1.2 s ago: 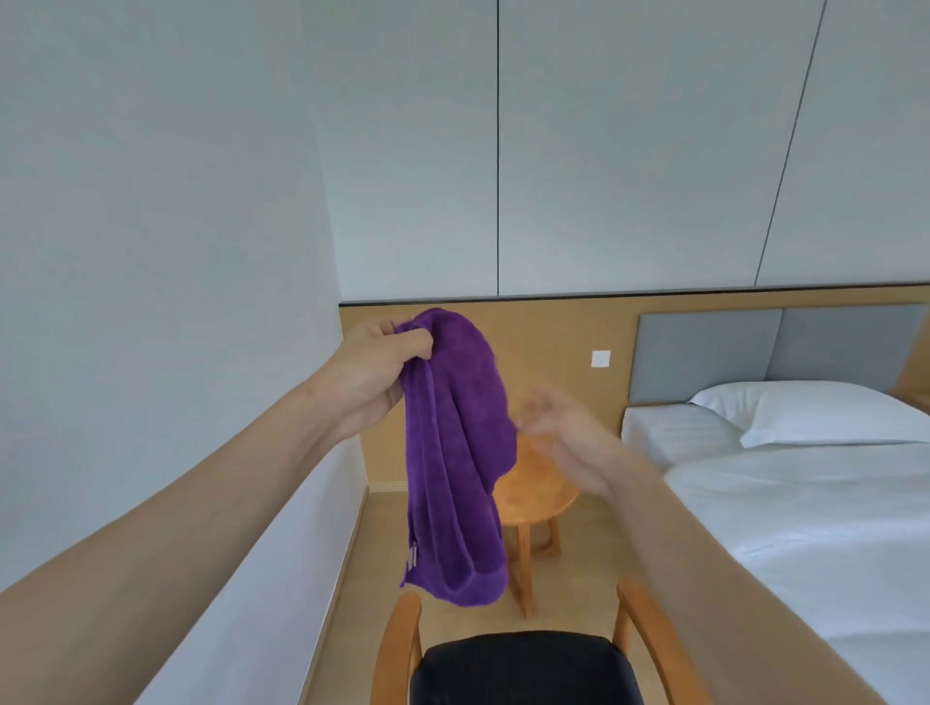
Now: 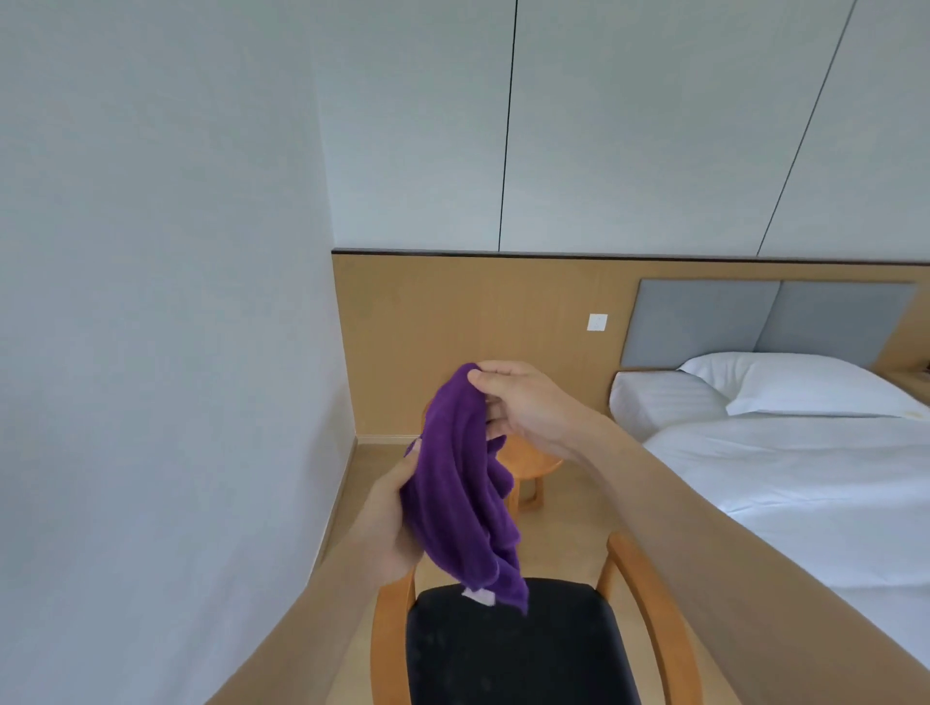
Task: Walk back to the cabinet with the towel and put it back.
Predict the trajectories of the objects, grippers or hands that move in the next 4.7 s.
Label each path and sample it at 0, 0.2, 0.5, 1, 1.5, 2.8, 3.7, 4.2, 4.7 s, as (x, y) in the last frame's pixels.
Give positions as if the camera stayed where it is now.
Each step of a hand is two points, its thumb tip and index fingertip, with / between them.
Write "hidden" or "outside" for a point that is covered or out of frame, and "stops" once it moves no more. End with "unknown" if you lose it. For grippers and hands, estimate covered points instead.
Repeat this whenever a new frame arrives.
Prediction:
purple towel: (461, 487) (461, 485) (485, 534) (548, 533) outside hidden hidden hidden hidden
left hand: (431, 445)/(452, 451) (443, 447)/(478, 466) (468, 484)/(504, 506) (504, 479)/(501, 499) outside unknown
right hand: (467, 379)/(450, 398) (484, 371)/(462, 388) (520, 398)/(492, 416) (610, 448)/(592, 471) (671, 684)/(604, 625) unknown

